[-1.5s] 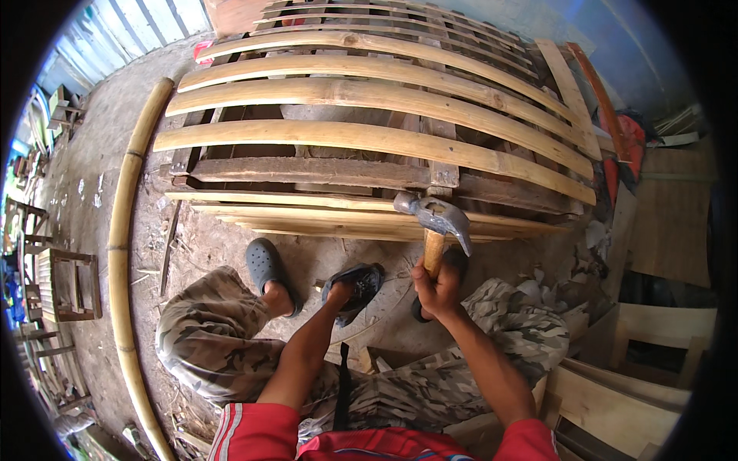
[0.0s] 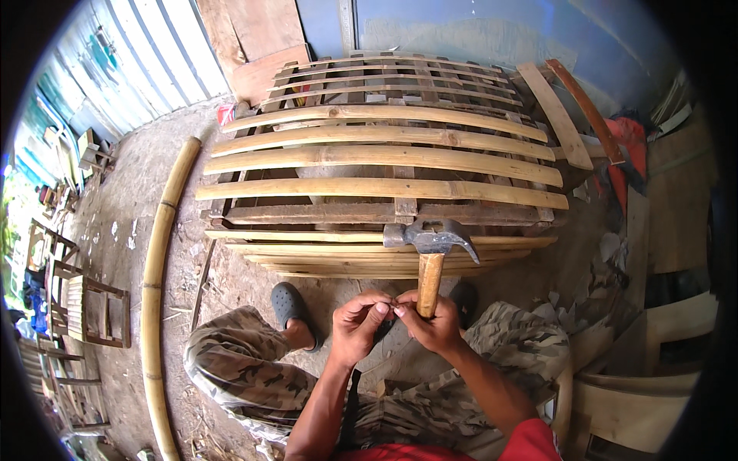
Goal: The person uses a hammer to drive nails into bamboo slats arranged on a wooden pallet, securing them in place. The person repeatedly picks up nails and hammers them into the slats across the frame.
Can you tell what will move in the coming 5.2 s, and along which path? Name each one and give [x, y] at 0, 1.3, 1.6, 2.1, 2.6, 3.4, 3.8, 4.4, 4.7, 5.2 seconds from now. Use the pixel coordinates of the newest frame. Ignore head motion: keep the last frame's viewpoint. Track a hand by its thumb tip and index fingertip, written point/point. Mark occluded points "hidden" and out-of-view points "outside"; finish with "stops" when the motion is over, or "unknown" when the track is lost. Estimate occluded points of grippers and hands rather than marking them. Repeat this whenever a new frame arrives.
claw hammer with wooden handle: [431, 265] [488, 195] [490, 204] [484, 209] [477, 206] [434, 106] [432, 106] [436, 96] stops
small metal nail: [392, 304] [397, 111] [394, 101] [396, 110] stops
left hand: [384, 308]/[388, 300] [394, 116]/[393, 116] [389, 100]/[390, 102] [393, 110]/[392, 110] stops
right hand: [396, 308]/[397, 300] [459, 250]/[458, 249] [465, 251]/[466, 252] [460, 254]/[461, 256] [454, 254]/[455, 254] [450, 138]/[460, 139] stops

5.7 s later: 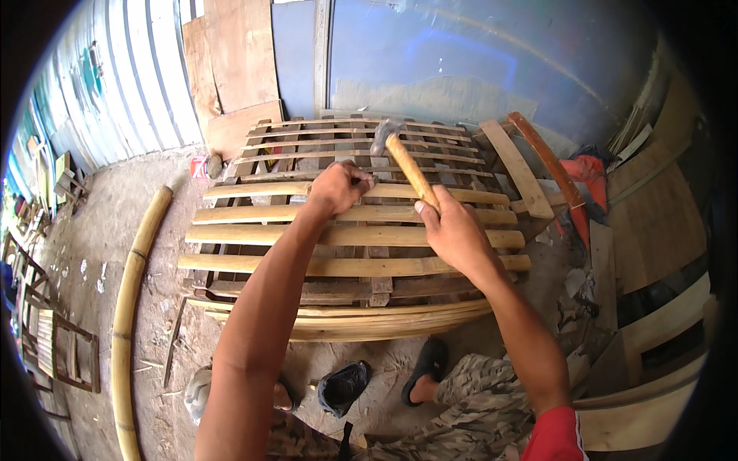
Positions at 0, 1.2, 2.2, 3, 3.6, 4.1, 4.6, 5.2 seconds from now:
claw hammer with wooden handle: [409, 168] [406, 184] [407, 179] [414, 157] [414, 163] [417, 150] [408, 162] [406, 183]
left hand: [371, 186]/[368, 182] [369, 187]/[368, 182] [362, 168]/[342, 181] [350, 168]/[337, 179] stops
right hand: [419, 207]/[430, 208] [420, 215]/[432, 216] [422, 209]/[433, 211] [430, 195]/[441, 199] [430, 199]/[442, 201] [427, 194]/[437, 197] [423, 198]/[437, 206] [420, 211]/[433, 216]

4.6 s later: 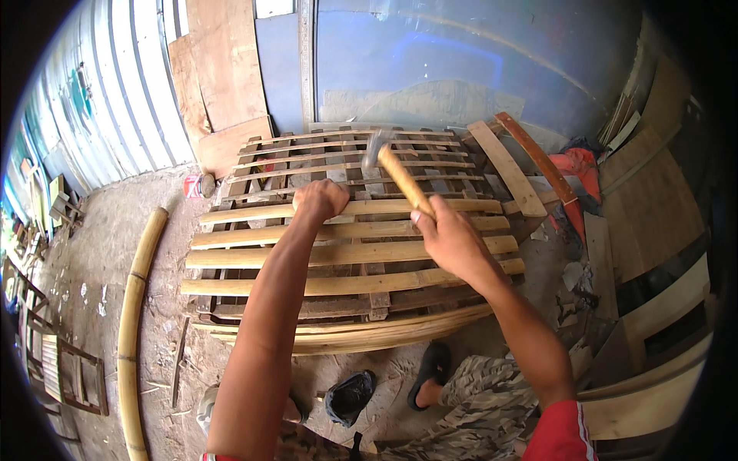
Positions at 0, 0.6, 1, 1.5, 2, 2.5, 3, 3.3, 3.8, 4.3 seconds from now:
claw hammer with wooden handle: [400, 177] [399, 198] [405, 200] [425, 153] [401, 184] [403, 192] [389, 198] [397, 186] [399, 192] [397, 204]
right hand: [417, 212]/[431, 218] [415, 224]/[427, 227] [419, 227]/[431, 230] [417, 209]/[429, 214] [416, 215]/[430, 219] [414, 227]/[426, 232] [407, 231]/[422, 234] [413, 219]/[427, 224] [413, 228]/[427, 232] [412, 232]/[428, 232]

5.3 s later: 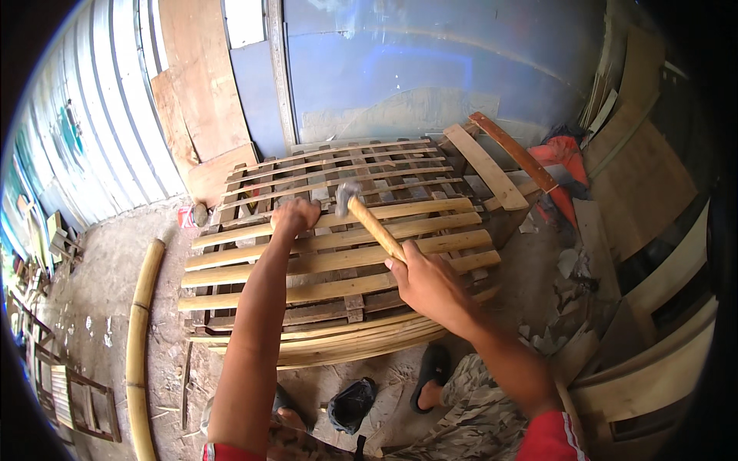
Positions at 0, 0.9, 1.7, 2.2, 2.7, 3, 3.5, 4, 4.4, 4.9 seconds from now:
claw hammer with wooden handle: [372, 227] [377, 252] [382, 248] [392, 289] [386, 263] [386, 247] [460, 261] [527, 256] [515, 242] [520, 244]
left hand: [314, 202]/[302, 209] [322, 194]/[304, 205] [324, 193]/[304, 204] [327, 191]/[305, 206] [328, 190]/[307, 207] [326, 186]/[309, 199] [267, 224]/[249, 201] [175, 290]/[206, 291] [175, 296]/[197, 296] [167, 308]/[175, 302]
right hand: [393, 265]/[408, 265] [399, 287]/[418, 287] [403, 295]/[420, 296] [414, 322]/[433, 321] [406, 296]/[425, 297] [404, 292]/[423, 294] [448, 296]/[455, 296] [510, 258]/[507, 262] [498, 249]/[497, 253] [503, 249]/[503, 256]

